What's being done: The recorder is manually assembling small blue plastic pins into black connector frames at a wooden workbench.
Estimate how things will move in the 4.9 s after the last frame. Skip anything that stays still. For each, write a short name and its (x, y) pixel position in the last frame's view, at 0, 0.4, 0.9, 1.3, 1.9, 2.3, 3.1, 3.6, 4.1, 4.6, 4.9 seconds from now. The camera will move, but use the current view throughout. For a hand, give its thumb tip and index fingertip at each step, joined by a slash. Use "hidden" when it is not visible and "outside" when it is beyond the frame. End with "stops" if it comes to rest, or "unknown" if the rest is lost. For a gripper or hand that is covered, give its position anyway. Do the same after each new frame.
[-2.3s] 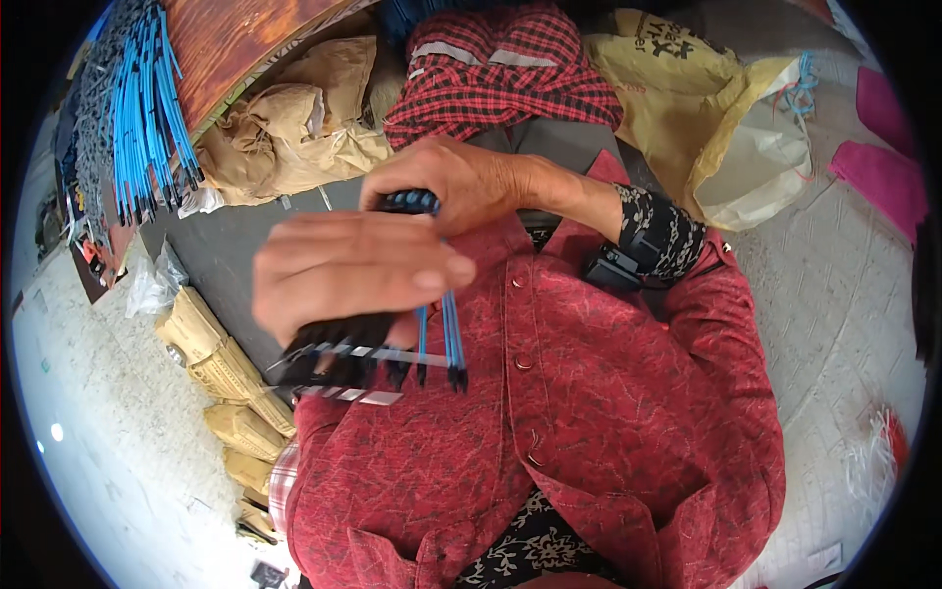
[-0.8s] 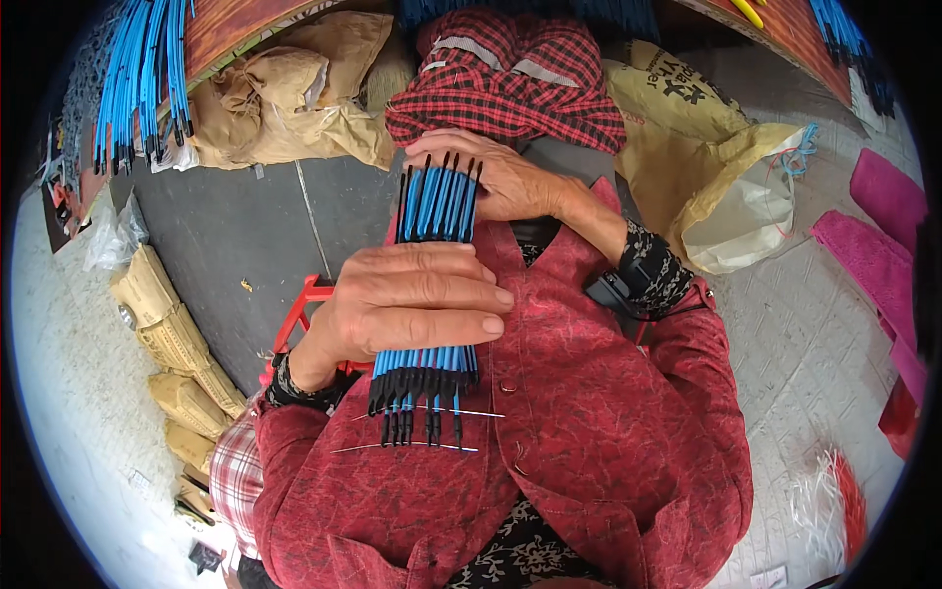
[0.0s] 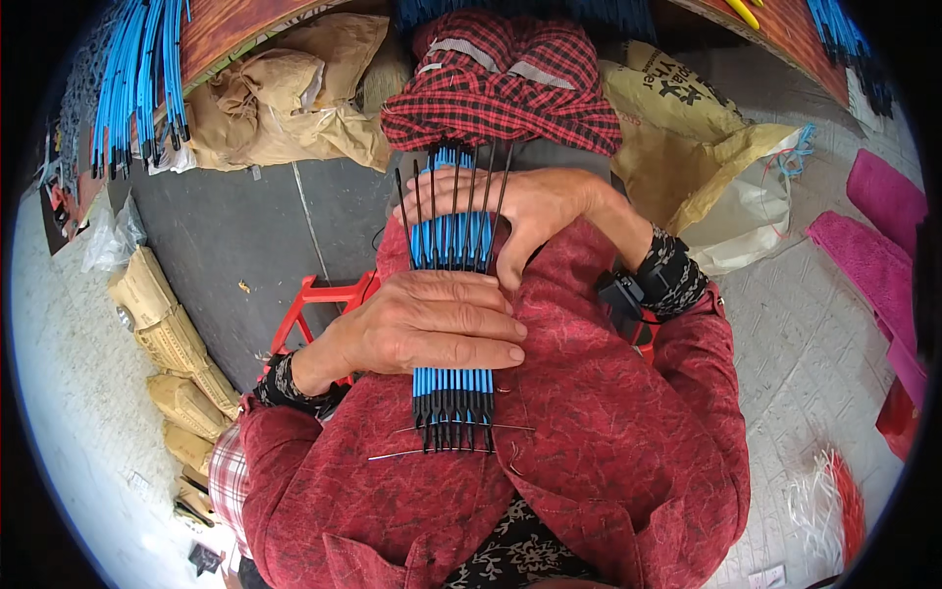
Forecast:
left hand: (483, 361)/(514, 354) (485, 364)/(517, 357) (484, 358)/(521, 347) (478, 332)/(506, 307) (432, 349)/(489, 312) (443, 167)/(465, 160) (479, 160)/(502, 141) (481, 164)/(510, 151) (474, 157)/(499, 153) (465, 157)/(494, 158) (464, 159)/(500, 156)
right hand: (494, 289)/(419, 231) (445, 218)/(394, 197) (418, 197)/(402, 212) (417, 205)/(404, 215) (428, 211)/(410, 212) (427, 211)/(401, 206) (432, 231)/(418, 230) (425, 241)/(427, 213) (540, 180)/(528, 169) (475, 130)/(417, 129) (464, 133)/(398, 135)

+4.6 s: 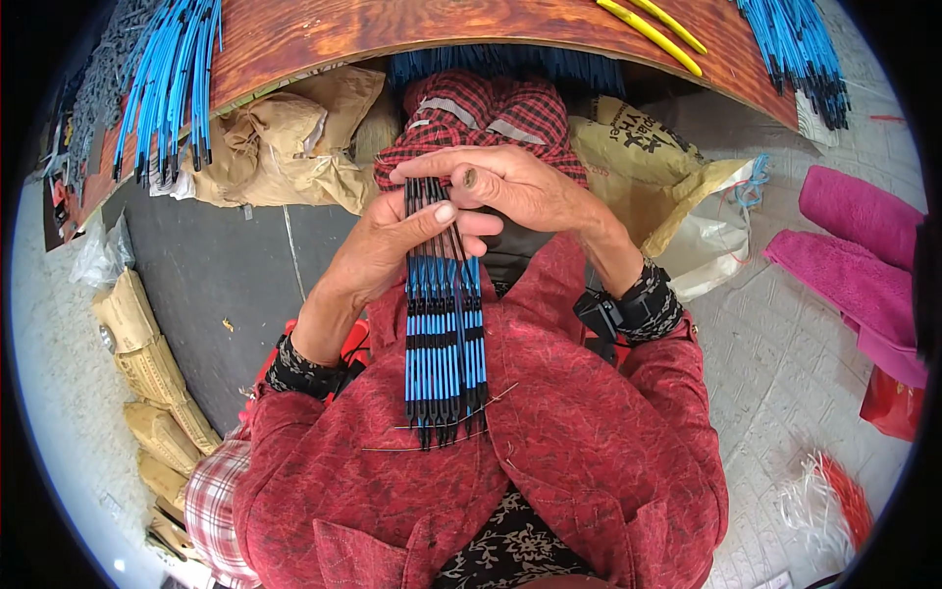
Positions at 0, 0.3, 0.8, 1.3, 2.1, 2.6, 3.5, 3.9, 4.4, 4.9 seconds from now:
left hand: (451, 200)/(474, 203) (451, 201)/(479, 200) (449, 199)/(479, 197) (436, 199)/(464, 190) (435, 195)/(463, 167) (435, 196)/(470, 189) (432, 194)/(456, 191) (435, 194)/(460, 193) (447, 193)/(469, 191) (446, 192)/(476, 185)
right hand: (460, 177)/(412, 176) (452, 177)/(397, 180) (478, 165)/(464, 155) (468, 248)/(449, 221) (446, 239)/(455, 246) (448, 240)/(449, 240) outside outside outside (514, 160)/(484, 151)

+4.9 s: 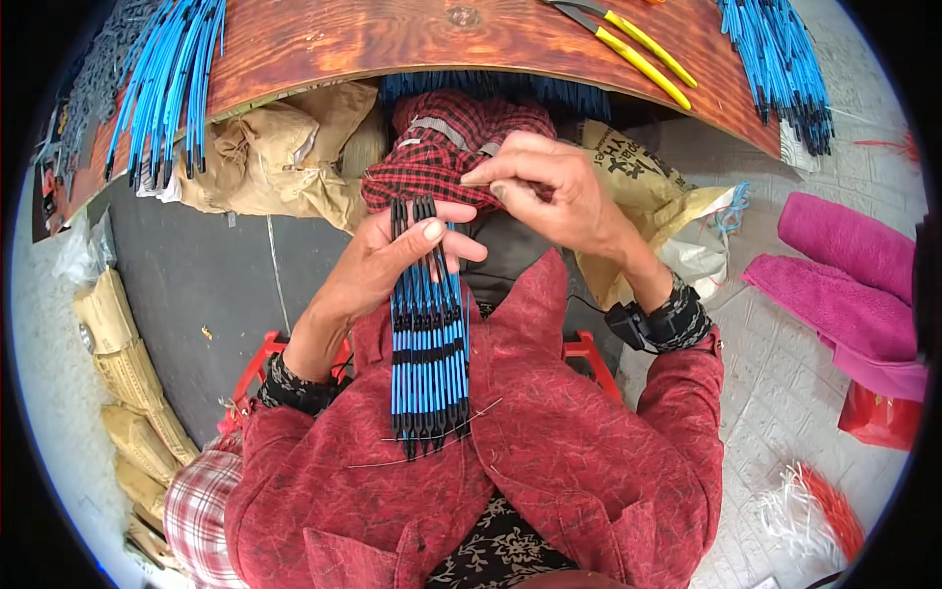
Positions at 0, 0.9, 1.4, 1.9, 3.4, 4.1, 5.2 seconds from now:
thin metal wire: (483, 184) (459, 201) (455, 203) (447, 205) (432, 206) stops
left hand: (440, 219)/(467, 212) (445, 225)/(471, 217) (453, 227)/(479, 219) (450, 231)/(473, 245) (446, 227)/(457, 257) (414, 210)/(455, 252) (439, 235)/(464, 256)
right hand: (506, 190)/(478, 180) (484, 200)/(455, 193) (485, 197)/(466, 194) (470, 208)/(447, 194) (458, 213)/(433, 198) (452, 206)/(433, 196) (483, 212)/(473, 196)

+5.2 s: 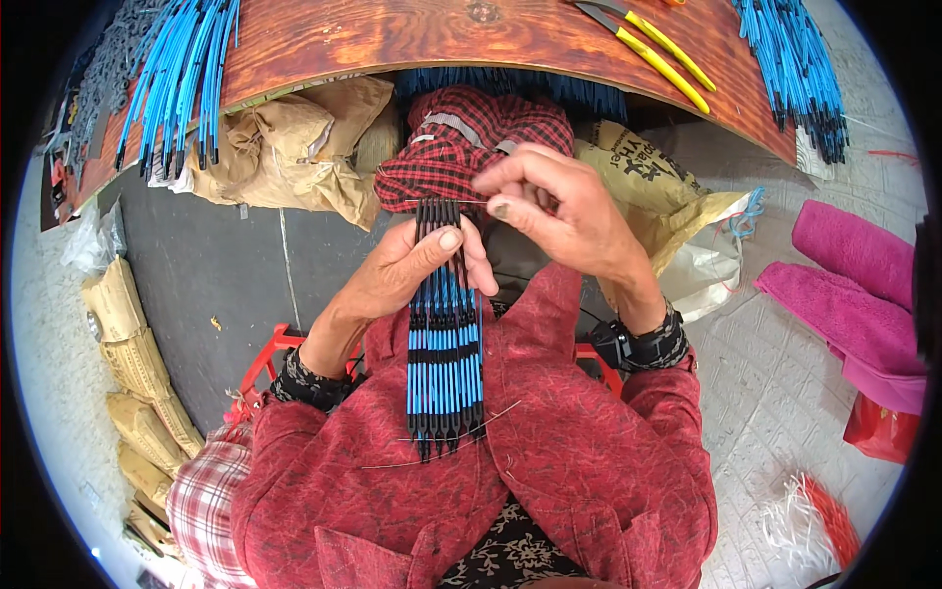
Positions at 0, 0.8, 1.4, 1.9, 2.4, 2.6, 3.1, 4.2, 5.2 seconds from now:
bundle of blue and black umbrella ribs: (445, 328) (446, 331) (443, 330) (448, 333) (446, 332) (445, 331) (442, 335) (440, 340) (419, 260)
thin metal wire: (449, 202) (448, 205) (469, 217) (486, 227) (461, 209) (462, 208) hidden hidden hidden
left hand: (455, 230)/(480, 252) (466, 239)/(493, 257) (465, 242)/(484, 253) (478, 282)/(491, 290) (471, 277)/(490, 291) (473, 275)/(489, 283) (440, 311)/(455, 271) (416, 385)/(452, 297) (453, 289)/(484, 253)
right hand: (501, 207)/(491, 191) (501, 217)/(380, 186) (403, 117)/(373, 172) (487, 196)/(428, 199) (580, 244)/(540, 252) (535, 292)/(521, 281) (431, 327)/(420, 294) (449, 325)/(409, 297) (446, 223)/(423, 234)

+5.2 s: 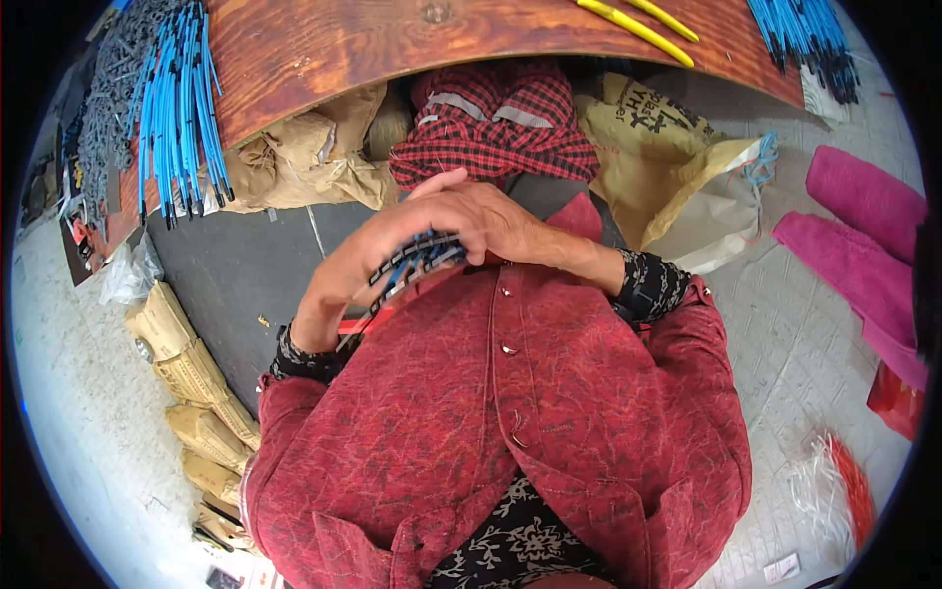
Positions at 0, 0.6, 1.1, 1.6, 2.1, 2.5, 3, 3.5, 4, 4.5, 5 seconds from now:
bundle of blue and black umbrella ribs: (424, 256) (404, 163) (397, 167) (404, 190) (400, 189) (403, 186) (406, 189) (404, 190) (402, 188) stops
left hand: (448, 285)/(473, 249) (416, 159)/(440, 122) (396, 137)/(411, 101) (387, 123)/(410, 98) (375, 104)/(399, 88) (379, 106)/(382, 53) (388, 109)/(387, 53) (389, 107)/(383, 51) (392, 113)/(381, 55) (396, 112)/(384, 50) (390, 103)/(377, 46)
right hand: (447, 215)/(430, 226) (436, 188)/(407, 183) (365, 178)/(357, 145) (376, 202)/(371, 193) (417, 159)/(425, 142) (416, 133)/(430, 115) (408, 115)/(407, 96) (394, 100)/(393, 95) (387, 99)/(393, 92) (388, 98)/(398, 89) (394, 88)/(403, 82)

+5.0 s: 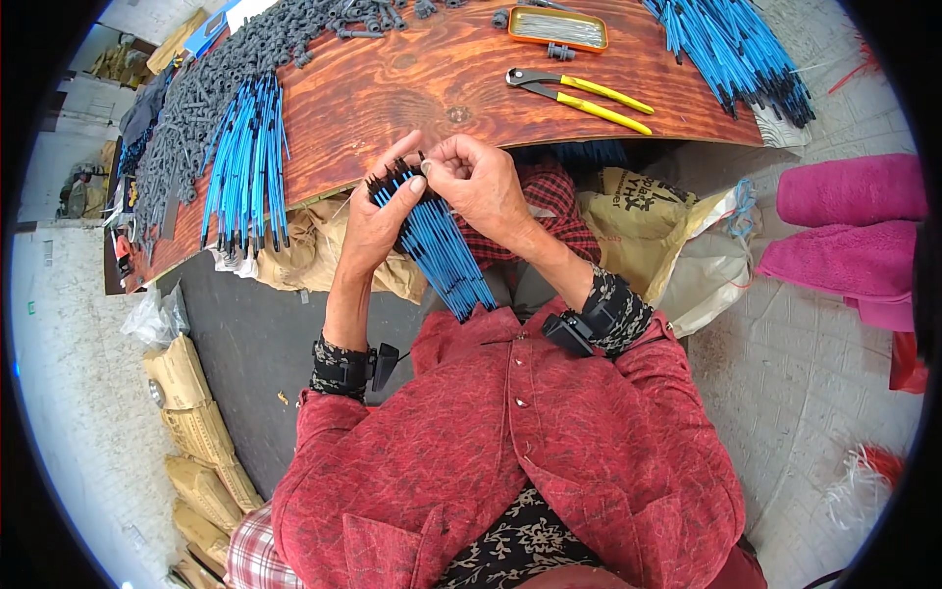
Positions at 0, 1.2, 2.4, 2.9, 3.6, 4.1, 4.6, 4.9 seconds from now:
bundle of blue and black umbrella ribs: (433, 243) (434, 242) (432, 249) (436, 256) (428, 251) (418, 260) (410, 253) (418, 251)
left hand: (423, 179)/(415, 138) (427, 178)/(421, 136) (422, 208)/(410, 175) (424, 205)/(411, 167) (419, 196)/(431, 178) (403, 212)/(417, 200) (381, 180)/(403, 172) (390, 174)/(415, 171)
right hand: (427, 169)/(433, 167) (427, 167)/(430, 164) (350, 228)/(353, 208) (369, 206)/(369, 191) (452, 192)/(413, 203) (420, 245)/(413, 247) (443, 252)/(436, 246) (438, 232)/(398, 205)

